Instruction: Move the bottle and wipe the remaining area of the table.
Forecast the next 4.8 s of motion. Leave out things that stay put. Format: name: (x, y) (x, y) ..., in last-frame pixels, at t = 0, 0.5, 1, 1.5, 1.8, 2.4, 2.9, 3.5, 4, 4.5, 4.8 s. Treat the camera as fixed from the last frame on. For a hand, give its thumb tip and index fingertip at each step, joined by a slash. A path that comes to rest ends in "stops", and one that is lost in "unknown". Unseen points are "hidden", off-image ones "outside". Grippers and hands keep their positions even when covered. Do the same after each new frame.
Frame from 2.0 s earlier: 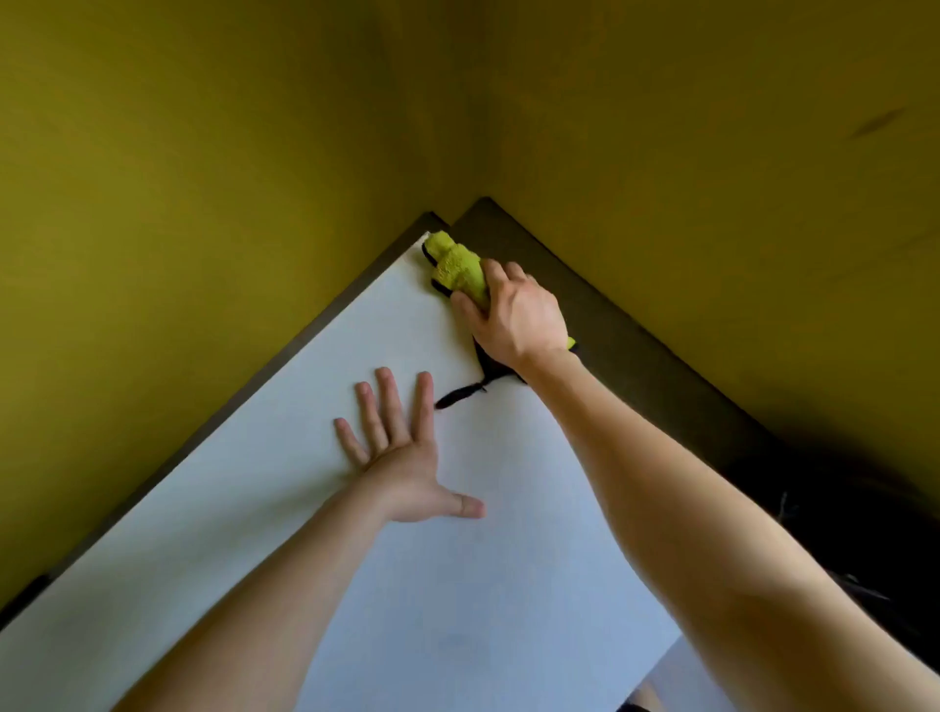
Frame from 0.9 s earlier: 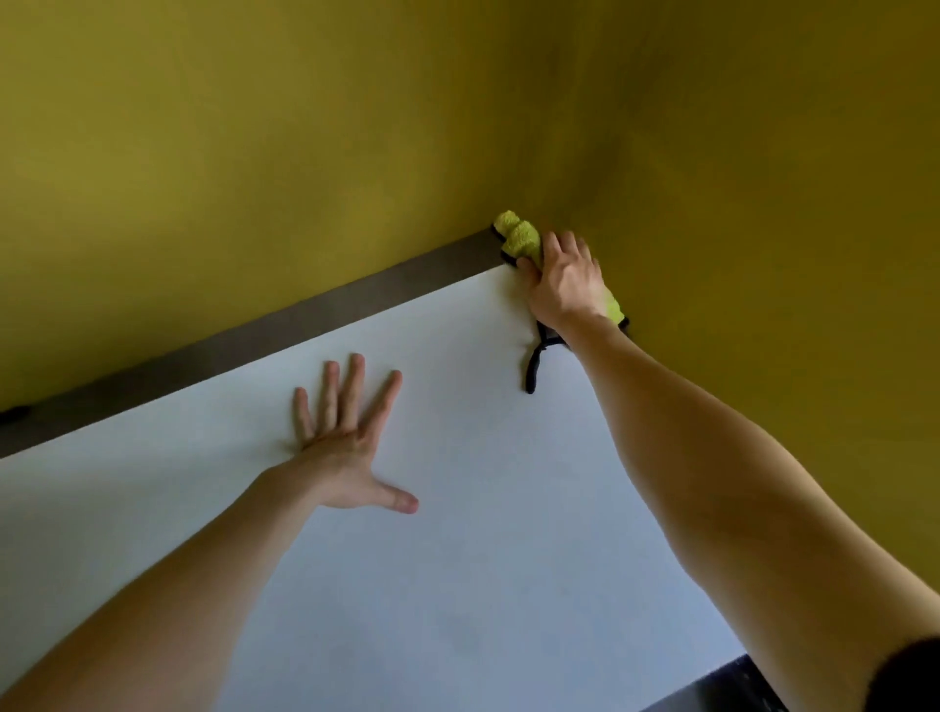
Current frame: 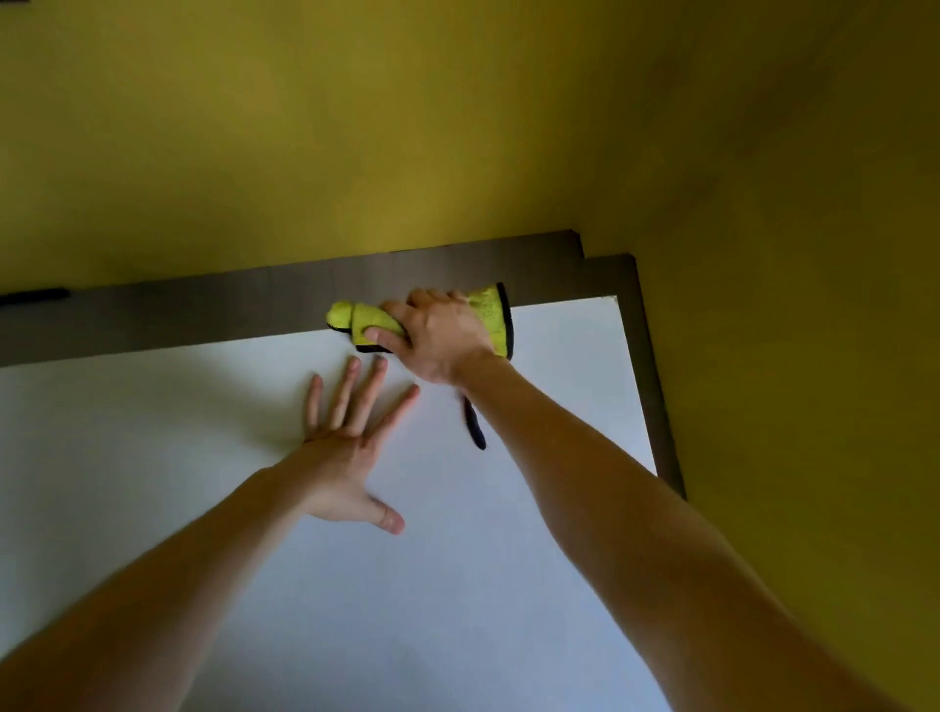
yellow-green cleaning cloth with black trim: (426, 321) (466, 324) (492, 319) (333, 340) (43, 375) (4, 375) (135, 367) outside outside outside outside
left hand: (404, 526)/(405, 381) (408, 525)/(413, 379) (255, 476)/(188, 386) (68, 503)/(46, 421) outside outside outside outside outside outside outside
right hand: (363, 336)/(382, 317) (414, 320)/(433, 309) (431, 317)/(467, 310) (277, 339)/(320, 322) outside/(11, 361) outside (71, 374)/(125, 354) outside outside outside outside

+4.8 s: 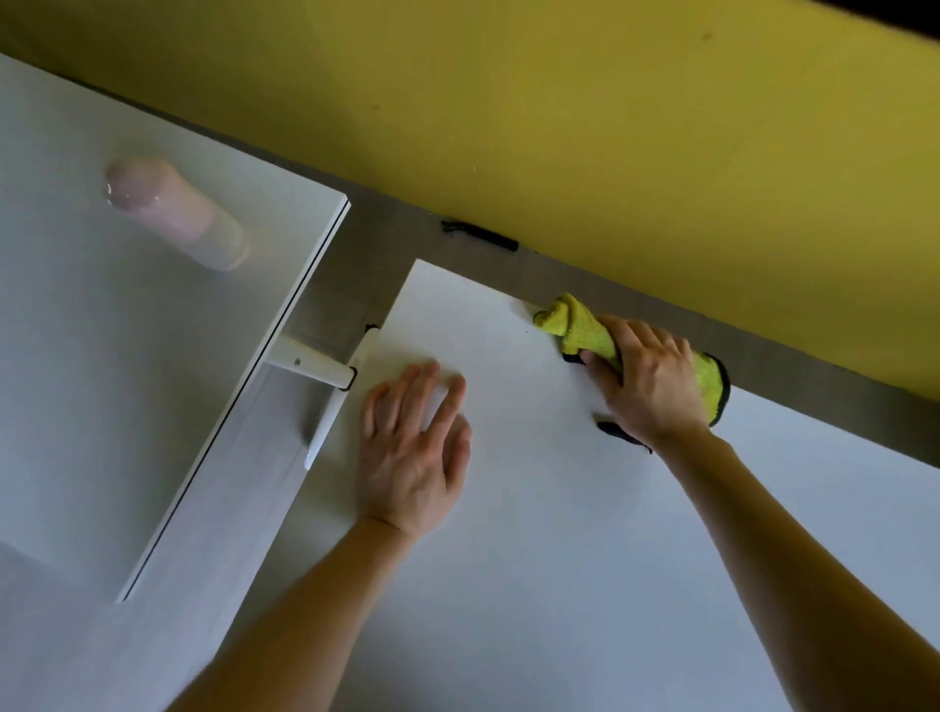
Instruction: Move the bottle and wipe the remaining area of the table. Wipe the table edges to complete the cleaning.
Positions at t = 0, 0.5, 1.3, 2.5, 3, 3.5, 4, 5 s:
yellow-green cleaning cloth with black trim: (634, 363) (557, 306) (689, 621) outside (164, 543) (341, 368) (407, 285) (373, 354)
left hand: (456, 417)/(450, 373) (461, 418)/(454, 376) (644, 623)/(615, 583) outside (145, 510)/(178, 497) (349, 348)/(331, 343) (398, 299)/(417, 266) (385, 361)/(382, 322)
right hand: (589, 350)/(603, 329) (538, 305)/(550, 283) (848, 683)/(760, 596) outside (345, 544)/(340, 510) (445, 474)/(489, 425) stops

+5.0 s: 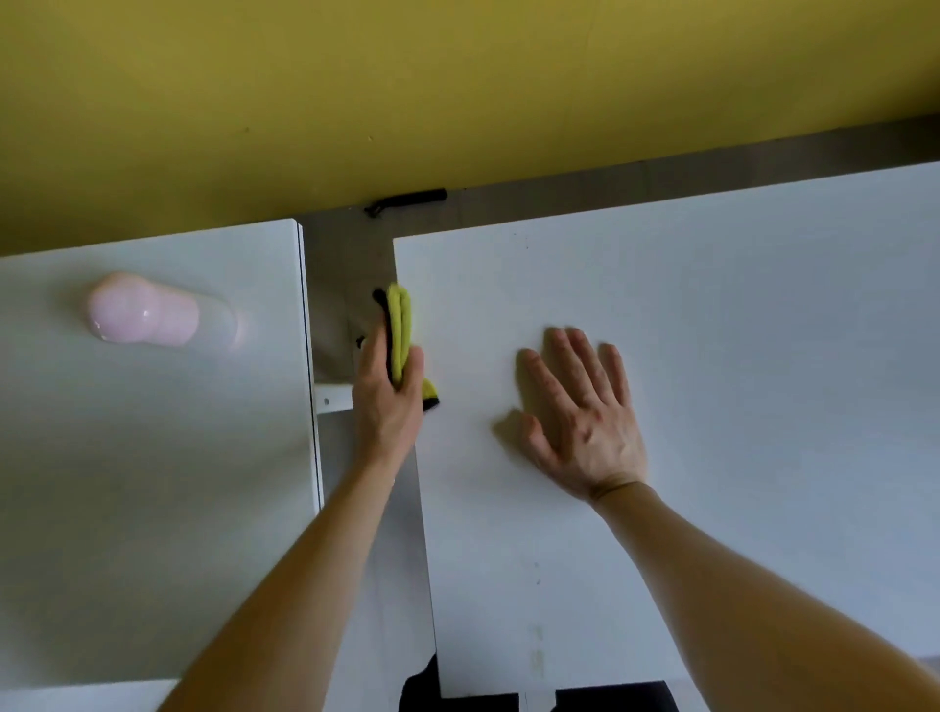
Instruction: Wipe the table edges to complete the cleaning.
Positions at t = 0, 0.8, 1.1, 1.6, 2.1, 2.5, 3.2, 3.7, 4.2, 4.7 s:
yellow-green cleaning cloth with black trim: (401, 345) (409, 281) (425, 447) (434, 546) (434, 547) (430, 534) (424, 483) outside (476, 650) outside
left hand: (417, 344)/(391, 314) (406, 272)/(379, 237) (428, 445)/(398, 394) (438, 549)/(401, 505) (431, 553)/(397, 508) (425, 535)/(395, 492) (423, 486)/(394, 444) outside (448, 634)/(459, 609) (488, 658)/(563, 579)
right hand: (529, 408)/(541, 344) (528, 408)/(539, 344) (522, 412)/(536, 344) (518, 410)/(530, 342) (517, 527)/(508, 451) (517, 527)/(514, 450) (528, 513)/(515, 450) (527, 514)/(514, 448) outside/(501, 628) outside

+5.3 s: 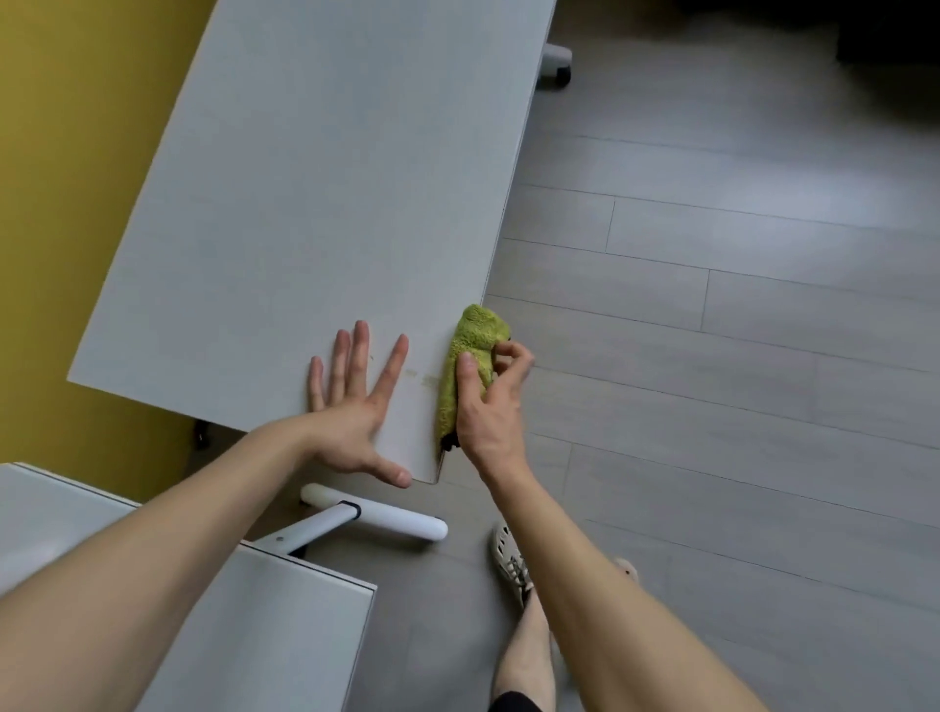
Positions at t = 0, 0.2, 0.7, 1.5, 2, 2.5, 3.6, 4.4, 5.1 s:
yellow-green cleaning cloth with black trim: (470, 370) (450, 434) (470, 362) (515, 149) (524, 124) (522, 119) (492, 245) (527, 81) outside
left hand: (413, 485)/(399, 340) (412, 485)/(397, 339) (415, 471)/(404, 327) (452, 86)/(437, 73) (472, 36)/outside (472, 30)/outside (459, 138)/(472, 103) (478, 8)/outside outside
right hand: (463, 352)/(489, 348) (430, 439)/(463, 420) (461, 349)/(495, 325) (505, 136)/(543, 113) (509, 118)/(535, 86) (502, 114)/(538, 83) (480, 231)/(519, 198) (518, 54)/(552, 26) outside

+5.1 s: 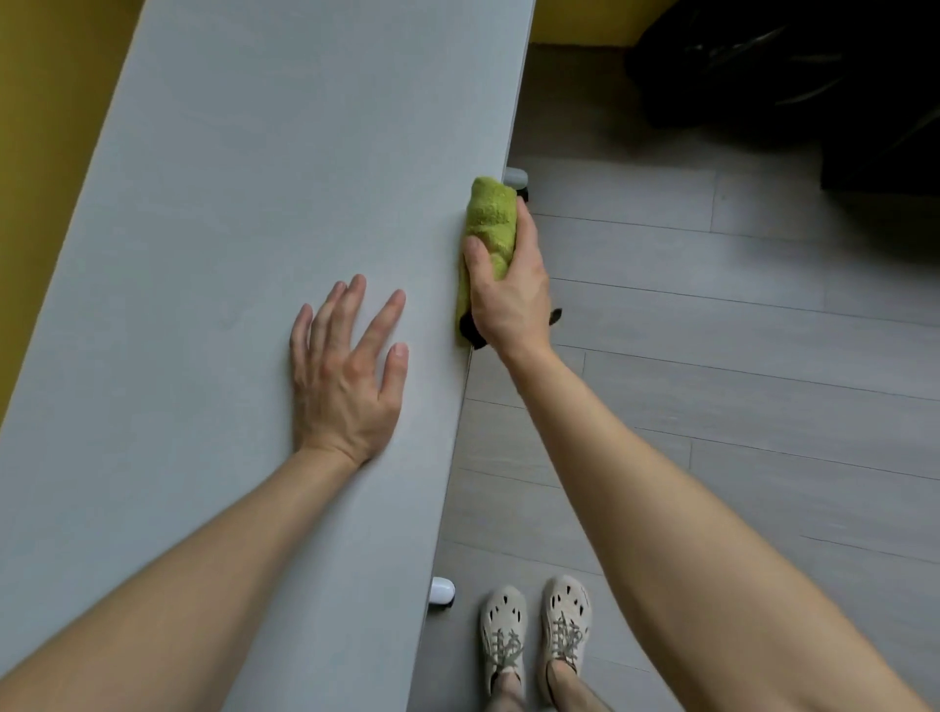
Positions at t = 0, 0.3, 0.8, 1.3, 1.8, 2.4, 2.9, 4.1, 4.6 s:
yellow-green cleaning cloth with black trim: (488, 250) (464, 371) (483, 289) (498, 197) (522, 63) outside outside outside outside
left hand: (394, 340)/(393, 288) (394, 340)/(392, 288) (400, 317)/(375, 277) (441, 43)/(434, 21) outside outside outside outside outside
right hand: (469, 236)/(514, 191) (446, 354)/(485, 301) (468, 272)/(502, 220) (482, 179)/(515, 130) (509, 53)/(541, 12) outside outside outside outside

